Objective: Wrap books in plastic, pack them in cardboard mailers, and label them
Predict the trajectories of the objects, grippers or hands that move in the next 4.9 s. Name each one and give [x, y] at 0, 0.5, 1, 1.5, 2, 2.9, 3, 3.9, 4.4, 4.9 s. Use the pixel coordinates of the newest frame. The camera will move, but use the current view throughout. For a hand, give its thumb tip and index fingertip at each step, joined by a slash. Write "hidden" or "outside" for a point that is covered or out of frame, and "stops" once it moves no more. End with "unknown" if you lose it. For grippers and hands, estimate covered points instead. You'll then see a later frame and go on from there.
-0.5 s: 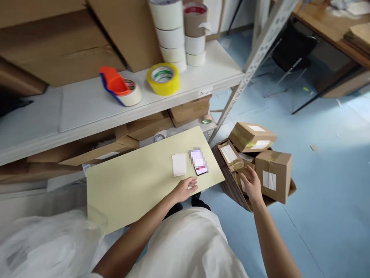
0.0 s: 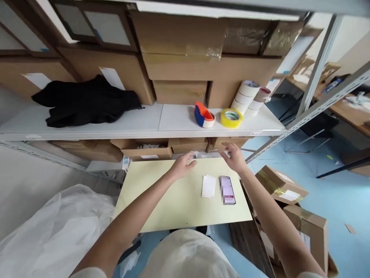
orange and blue tape dispenser: [202, 115] [191, 118] [167, 191] [176, 198] [184, 190] [191, 197] [191, 197] [195, 205] [191, 200] [192, 202]
nearly used-up tape roll: [209, 120] [201, 127] [178, 195] [185, 202] [183, 204] [187, 209] [187, 210] [189, 220] [188, 212] [184, 216]
left hand: [198, 162]/[197, 156] [178, 141]/[178, 137] [162, 206]/[163, 193] [171, 211]/[173, 201] [182, 207]/[182, 204] [181, 201]/[185, 197] [181, 201]/[186, 198] [184, 207]/[189, 203] [182, 203]/[186, 206] [180, 203]/[181, 215]
right hand: [219, 153]/[220, 145] [196, 134]/[194, 132] [177, 212]/[179, 205] [191, 213]/[191, 198] [185, 221]/[177, 215] [200, 193]/[190, 196] [200, 191]/[190, 198] [201, 188]/[190, 196] [195, 198]/[193, 202] [201, 200]/[197, 195]

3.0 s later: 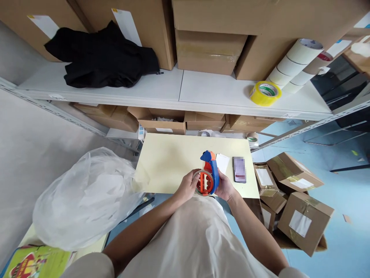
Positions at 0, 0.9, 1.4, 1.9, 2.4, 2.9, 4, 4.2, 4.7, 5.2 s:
orange and blue tape dispenser: [209, 172] [213, 180] [209, 174] [210, 176] [215, 176] [220, 175] [239, 188] [246, 186] [247, 185] [210, 168]
nearly used-up tape roll: [205, 182] [208, 191] [207, 184] [204, 187] [207, 186] [202, 175] [254, 136] [266, 139] [279, 155] hidden
left hand: [201, 174]/[204, 172] [203, 180]/[207, 177] [202, 176]/[204, 179] [200, 176]/[200, 186] [202, 175]/[205, 175] [197, 175]/[192, 161] [247, 141]/[249, 132] [259, 142]/[264, 133] [245, 174]/[245, 166] [200, 183]/[199, 166]
right hand: [218, 168]/[207, 173] [221, 165]/[208, 170] [215, 174]/[211, 176] [220, 176]/[214, 171] unknown

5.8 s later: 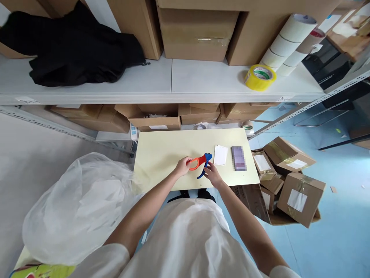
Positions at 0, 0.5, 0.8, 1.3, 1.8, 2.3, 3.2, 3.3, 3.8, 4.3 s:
orange and blue tape dispenser: [201, 163] [197, 164] [191, 163] stops
yellow tape roll: [260, 77] [260, 77] [260, 77] [260, 77] [266, 69] [212, 137] [199, 174] [200, 174] [199, 174] [205, 173]
left hand: [193, 162]/[194, 162] [187, 160]/[188, 157] [187, 155]/[187, 152] [245, 98]/[248, 89] [257, 78]/[262, 76] [224, 153]/[216, 140] [199, 197]/[205, 184] [200, 197]/[207, 183] [207, 198]/[206, 176] [203, 193]/[202, 176]
right hand: [203, 167]/[205, 162] [202, 169]/[204, 164] [213, 168]/[212, 165] [265, 96]/[264, 84] [261, 81]/[259, 77] [224, 155]/[225, 140] [199, 199]/[197, 188] [200, 200]/[198, 189] [205, 196]/[212, 182] [202, 159]/[202, 155]

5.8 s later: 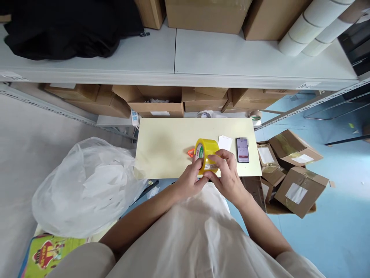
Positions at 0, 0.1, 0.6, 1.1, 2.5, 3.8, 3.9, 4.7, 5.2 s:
yellow tape roll: [206, 156] [206, 156] [206, 160] [206, 160] [208, 156] [215, 163] [217, 162] [226, 168] [226, 168]
left hand: [209, 175]/[210, 167] [210, 175]/[211, 167] [210, 178]/[208, 175] [211, 178]/[208, 175] [213, 176]/[212, 170] [218, 181]/[217, 178] [220, 180]/[220, 177] [229, 185]/[233, 181] [225, 186]/[231, 178]
right hand: [207, 170]/[207, 159] [207, 170]/[207, 158] [206, 175]/[208, 164] [206, 177]/[209, 165] [210, 173]/[218, 159] [228, 164]/[224, 162] [231, 162]/[227, 163] [239, 166]/[237, 168] [239, 167]/[233, 168]

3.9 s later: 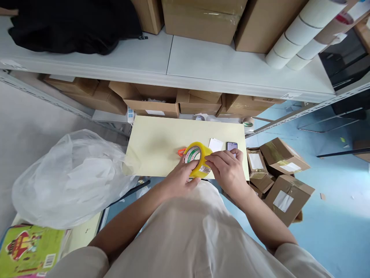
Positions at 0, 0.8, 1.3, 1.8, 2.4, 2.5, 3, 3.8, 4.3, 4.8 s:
orange and blue tape dispenser: [182, 152] [182, 152] [182, 152] [182, 152] [182, 152] [182, 152] [182, 152] [182, 152] [182, 152] [189, 153]
yellow tape roll: [198, 160] [206, 166] [206, 166] [205, 173] [205, 171] [206, 170] [209, 169] [200, 160] [187, 158] [161, 155]
left hand: [200, 177]/[200, 175] [208, 183]/[211, 179] [204, 183]/[210, 177] [204, 185]/[212, 176] [208, 179]/[216, 167] [209, 180]/[217, 166] [211, 173]/[210, 160] [202, 160]/[202, 158] [185, 156]/[185, 158] [160, 154]/[160, 156]
right hand: [210, 160]/[207, 161] [218, 165]/[216, 167] [218, 165]/[213, 167] [222, 169]/[214, 174] [219, 172]/[213, 163] [219, 167]/[214, 165] [226, 175]/[223, 179] [209, 153]/[210, 156] [198, 143]/[195, 138] [191, 155]/[196, 153]

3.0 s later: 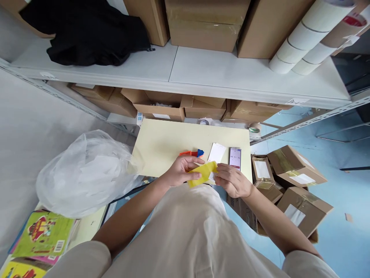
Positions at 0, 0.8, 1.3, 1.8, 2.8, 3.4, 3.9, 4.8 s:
orange and blue tape dispenser: [191, 154] [191, 154] [191, 154] [191, 157] [193, 161] [199, 157] [200, 154] [191, 156]
yellow tape roll: [202, 174] [196, 164] [185, 161] [161, 157] [155, 160] [167, 166] [175, 159] [165, 157]
left hand: [202, 177]/[204, 165] [198, 164]/[199, 162] [182, 159]/[183, 161] [160, 155]/[160, 157] [141, 157]/[143, 159] [149, 161]/[152, 162] [172, 167]/[173, 167] [168, 175]/[169, 173]
right hand: [219, 181]/[214, 185] [204, 157]/[206, 161] [193, 147]/[191, 142] [191, 159]/[197, 157] [193, 164]/[196, 160] [191, 163]/[196, 158] [194, 162]/[205, 156] [178, 170]/[191, 159]

